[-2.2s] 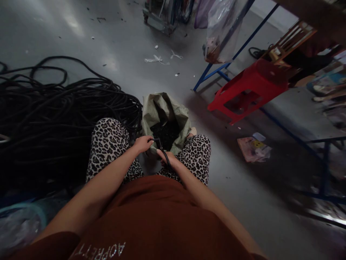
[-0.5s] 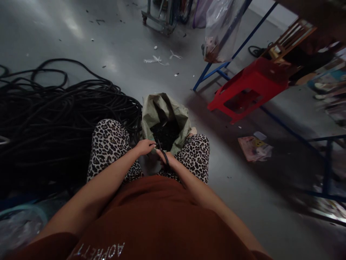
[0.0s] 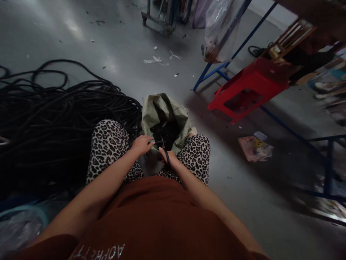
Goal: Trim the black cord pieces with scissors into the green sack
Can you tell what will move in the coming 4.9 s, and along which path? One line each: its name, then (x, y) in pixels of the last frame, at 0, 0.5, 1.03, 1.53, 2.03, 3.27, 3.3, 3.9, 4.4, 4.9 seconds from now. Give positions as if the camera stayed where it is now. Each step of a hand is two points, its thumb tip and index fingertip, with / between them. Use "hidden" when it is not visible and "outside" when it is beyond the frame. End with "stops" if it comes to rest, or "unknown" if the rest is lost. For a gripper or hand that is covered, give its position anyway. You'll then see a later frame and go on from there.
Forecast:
left hand: (154, 143)/(153, 139) (155, 142)/(155, 143) (155, 143)/(154, 145) (154, 143)/(153, 144) (153, 140)/(152, 141) (155, 145)/(155, 146) (155, 145)/(155, 146) (156, 144)/(155, 146) (155, 144)/(155, 144) (154, 143)/(154, 143)

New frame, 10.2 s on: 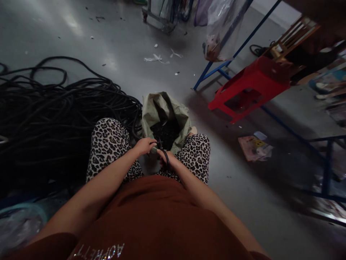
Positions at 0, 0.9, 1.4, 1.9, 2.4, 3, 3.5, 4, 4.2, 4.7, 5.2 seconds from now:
left hand: (156, 144)/(157, 142) (156, 145)/(157, 143) (156, 144)/(157, 142) (156, 143)/(158, 142) (157, 143)/(158, 141) (154, 141)/(154, 140) (153, 140)/(153, 140) (152, 138)/(152, 137) (153, 139)/(154, 138) (154, 142)/(155, 141) (154, 142)/(156, 141)

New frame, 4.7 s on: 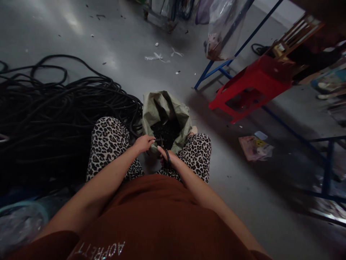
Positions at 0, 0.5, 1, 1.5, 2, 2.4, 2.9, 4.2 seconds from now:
left hand: (154, 141)/(156, 140) (155, 141)/(156, 140) (153, 140)/(155, 139) (153, 140)/(154, 139) (153, 139)/(154, 138) (151, 136)/(151, 134) (153, 139)/(154, 137) (154, 141)/(156, 140)

